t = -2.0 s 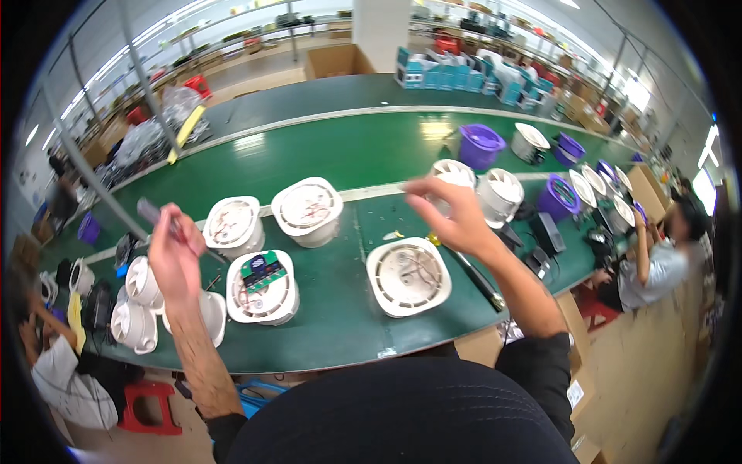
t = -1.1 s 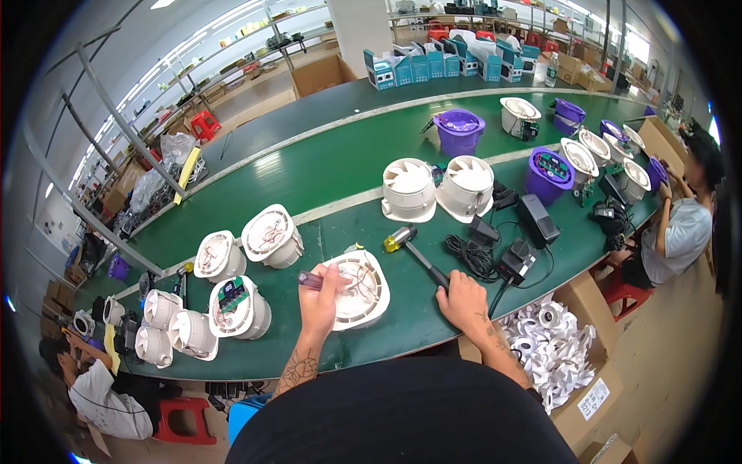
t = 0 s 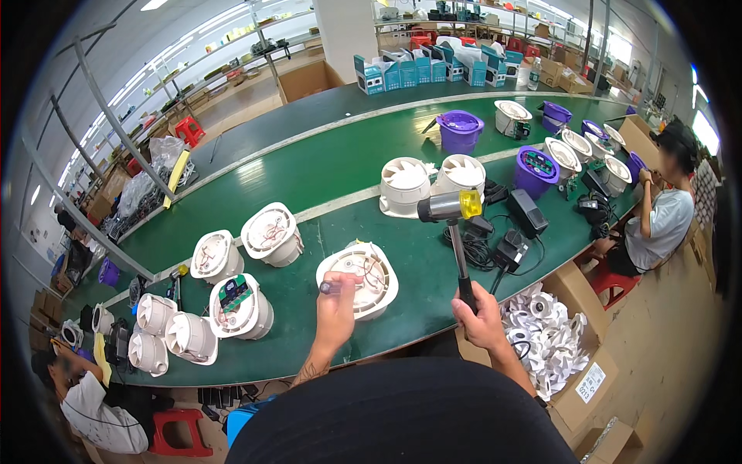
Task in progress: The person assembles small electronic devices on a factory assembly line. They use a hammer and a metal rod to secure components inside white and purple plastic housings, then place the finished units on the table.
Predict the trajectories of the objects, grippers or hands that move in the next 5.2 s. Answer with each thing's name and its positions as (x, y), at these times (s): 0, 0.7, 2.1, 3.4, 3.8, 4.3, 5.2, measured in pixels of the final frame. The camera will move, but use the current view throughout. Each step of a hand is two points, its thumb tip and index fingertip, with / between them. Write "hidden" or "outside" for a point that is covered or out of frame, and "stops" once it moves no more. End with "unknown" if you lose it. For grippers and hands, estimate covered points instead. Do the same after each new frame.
yellow-faced mallet with black grip: (458, 249) (460, 254) (389, 260) (399, 234) (425, 221) (433, 248) (437, 247)
screwdriver with translucent purple handle: (335, 287) (340, 267) (359, 259) (353, 260) (359, 274) (330, 265) (323, 184)
white fan housing with wires: (361, 282) (361, 282) (361, 282) (361, 282) (361, 282) (361, 282) (349, 166)
left hand: (349, 280)/(351, 281) (355, 262)/(353, 273) (371, 255)/(384, 260) (373, 268)/(378, 253) (375, 283)/(370, 272) (340, 274)/(342, 266) (326, 171)/(330, 177)
right hand: (454, 302)/(460, 305) (459, 305)/(460, 304) (460, 295)/(463, 274) (457, 297)/(458, 277) (469, 276)/(472, 257) (449, 275)/(455, 256) (360, 151)/(362, 152)

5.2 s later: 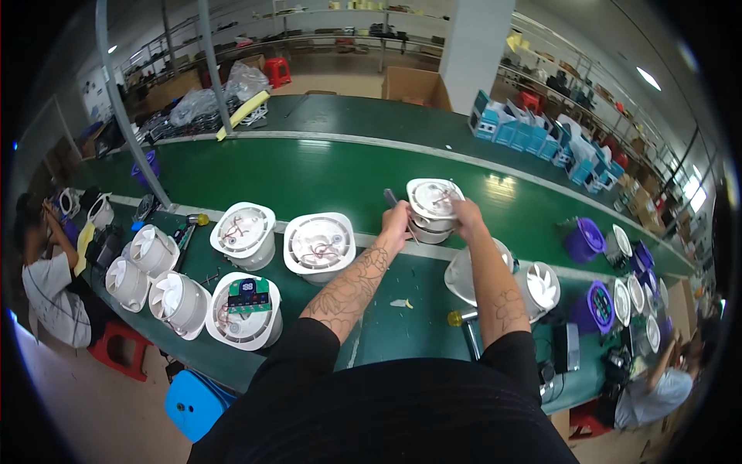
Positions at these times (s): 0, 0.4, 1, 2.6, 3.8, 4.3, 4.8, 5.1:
yellow-faced mallet with black grip: (472, 338) (472, 338) (472, 338) (459, 339) (421, 385) (406, 398) (432, 368) (440, 383)
screwdriver with translucent purple handle: (400, 215) (249, 343) (294, 347) (367, 328) (369, 335) (366, 334) (365, 332) (357, 331)
white fan housing with wires: (434, 209) (522, 357) stops
white fan housing with green circuit board: (245, 311) (245, 311) (350, 361) (359, 358) stops
left hand: (411, 203)/(411, 211) (274, 338)/(285, 326) (304, 354)/(307, 354) (386, 327)/(391, 335) (385, 340)/(398, 327) (384, 337)/(398, 323) (384, 340)/(398, 322) (386, 348)/(376, 338)
right hand: (452, 200)/(452, 200) (354, 267)/(356, 256) (358, 360)/(379, 313) (465, 421)/(484, 415) (447, 449)/(465, 440) (436, 457)/(448, 448) (450, 448)/(465, 442) outside/(474, 459)

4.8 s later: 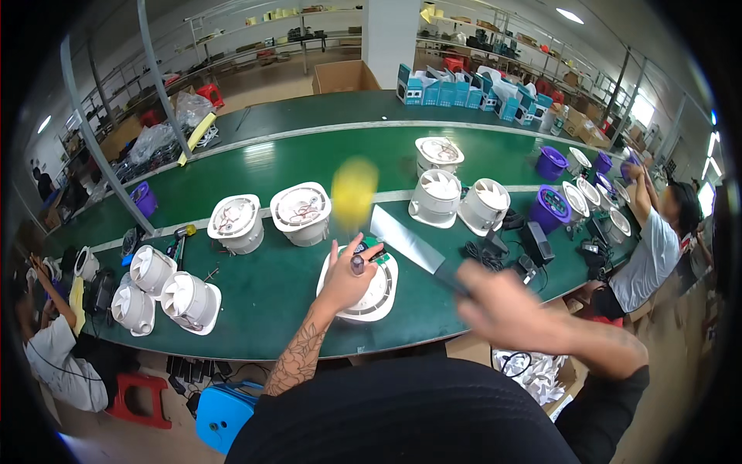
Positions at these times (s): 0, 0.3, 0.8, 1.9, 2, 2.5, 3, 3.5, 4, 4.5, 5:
yellow-faced mallet with black grip: (417, 251) (426, 248) (435, 248) (432, 222) (422, 235) (414, 277) (448, 258) (432, 256) stops
screwdriver with translucent purple handle: (357, 267) (350, 265) (354, 261) (356, 264) (356, 265) (359, 261) (351, 277) (340, 279) (256, 292) (329, 276) (360, 172)
white fan housing with green circuit board: (361, 284) (361, 284) (361, 284) (361, 284) (361, 284) (361, 284) (361, 284) (353, 282) (352, 274) (365, 261) (395, 165)
left hand: (375, 267)/(381, 251) (378, 270)/(367, 268) (372, 259)/(380, 251) (374, 266)/(381, 256) (375, 266)/(382, 255) (376, 259)/(381, 247) (359, 294)/(350, 278) (355, 285)/(351, 277) (289, 295)/(279, 297) (358, 284)/(336, 283) (379, 180)/(369, 183)
right hand: (461, 307)/(471, 300) (474, 308)/(482, 300) (473, 303)/(485, 296) (468, 313)/(475, 307) (464, 317)/(471, 311) (462, 316)/(468, 309) (463, 286)/(474, 280) (367, 277)/(375, 251) (370, 250)/(370, 255) (391, 234)/(387, 241) (420, 149)/(417, 156)

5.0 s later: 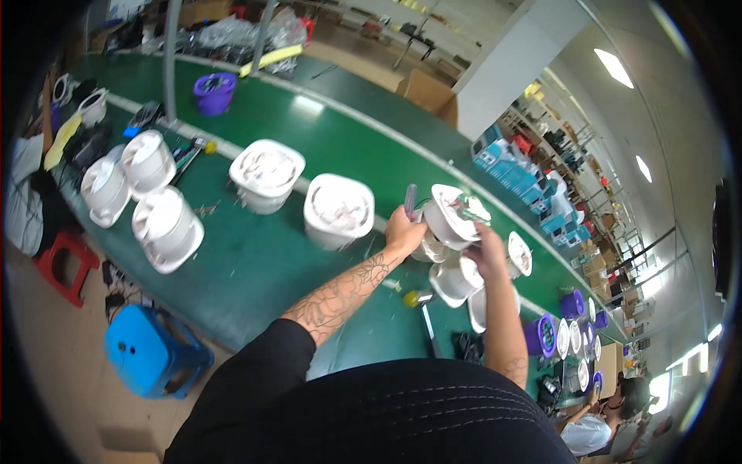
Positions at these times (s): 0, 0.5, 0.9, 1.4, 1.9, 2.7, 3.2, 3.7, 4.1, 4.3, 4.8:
yellow-faced mallet with black grip: (429, 327) (429, 327) (429, 327) (429, 327) (423, 332) (433, 329) (440, 340) (458, 337) (551, 325) (439, 361) (486, 334)
screwdriver with translucent purple handle: (410, 206) (409, 225) (292, 213) (272, 310) (331, 296) (336, 304) (361, 304) (366, 306) (364, 304) (371, 305) (362, 298)
white fan housing with green circuit board: (448, 224) (439, 205) (456, 218) stops
white fan housing with wires: (339, 211) (339, 211) (332, 213) (351, 322) stops
left hand: (423, 227)/(412, 222) (419, 229)/(411, 242) (307, 216)/(307, 223) (289, 312)/(287, 302) (355, 282)/(340, 313) (367, 305)/(357, 317) (378, 310)/(369, 322) (376, 314)/(380, 317) (375, 311)/(379, 313) (377, 314)/(374, 321) (373, 311)/(377, 312)
right hand: (477, 224)/(469, 227) (454, 200)/(462, 200) (355, 205)/(369, 191) (383, 329)/(404, 304) (434, 370)/(445, 362) (431, 368)/(434, 368) (445, 398)/(458, 390) (475, 402)/(486, 388) (515, 397)/(529, 384) (466, 418)/(476, 401) (473, 409)/(486, 396)

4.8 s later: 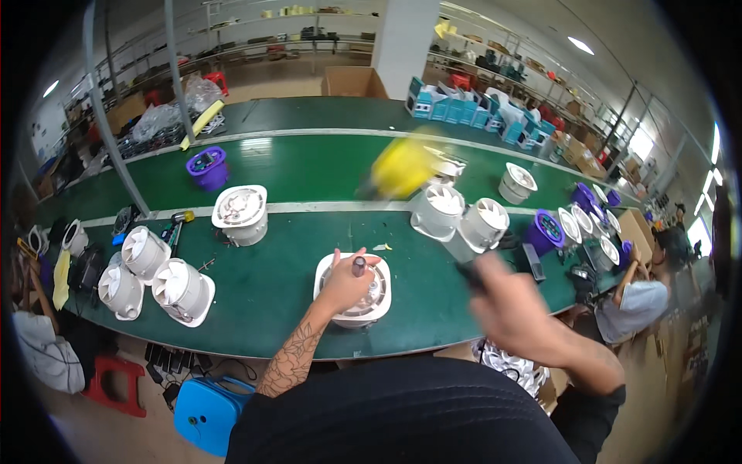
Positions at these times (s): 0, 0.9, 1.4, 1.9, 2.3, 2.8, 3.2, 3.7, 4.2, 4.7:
yellow-faced mallet with black grip: (449, 235) (441, 256) (432, 286) (509, 214) (439, 264) stops
screwdriver with translucent purple handle: (358, 268) (356, 272) (363, 272) (351, 274) (344, 275) (266, 314) (317, 308) (317, 286) (328, 299) (330, 266)
white fan housing with wires: (354, 290) (354, 290) (354, 290) (354, 290) (354, 290) (352, 294) (351, 276) (362, 263) (368, 270) (370, 241)
left hand: (371, 274)/(377, 273) (367, 276)/(370, 260) (369, 275)/(375, 265) (366, 279)/(372, 264) (364, 267)/(354, 284) (292, 316)/(291, 299) (337, 303)/(322, 280) (337, 283)/(325, 265) (348, 280)/(336, 271) (349, 246)/(342, 238)
right hand: (477, 307)/(482, 290) (468, 319)/(472, 303) (469, 325)/(475, 308) (508, 279)/(509, 264) (442, 297)/(448, 289) (352, 283)/(356, 262) (366, 268)/(370, 262) (391, 243)/(385, 241) (387, 257)/(384, 250) (386, 230)/(388, 224)

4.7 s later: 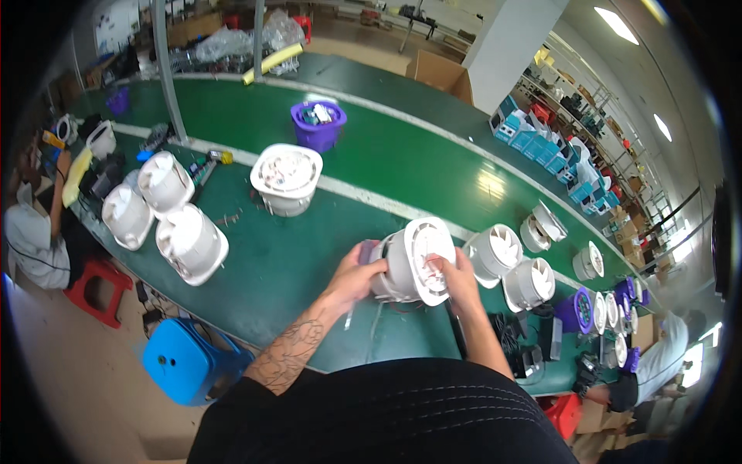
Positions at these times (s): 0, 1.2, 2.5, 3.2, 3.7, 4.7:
yellow-faced mallet with black grip: (483, 337) (483, 337) (483, 337) (483, 337) (483, 337) (470, 331)
screwdriver with translucent purple handle: (361, 273) (295, 133) (289, 316) (319, 292) (381, 276) (385, 277)
white fan housing with wires: (414, 262) (476, 197) stops
purple fan housing: (318, 124) (335, 122) (396, 319) (402, 321) stops
small green circuit board: (317, 114) (335, 115) (397, 320) (411, 289) (441, 300) hidden
left hand: (390, 260)/(384, 245) (305, 114)/(308, 119) (280, 291)/(296, 278) (330, 263)/(341, 249) (386, 278)/(386, 261) (412, 277)/(405, 297)
right hand: (434, 255)/(437, 248) (348, 115)/(348, 124) (374, 324)/(401, 275) (394, 295)/(402, 262) (470, 335)/(483, 322) (472, 379)/(476, 365)

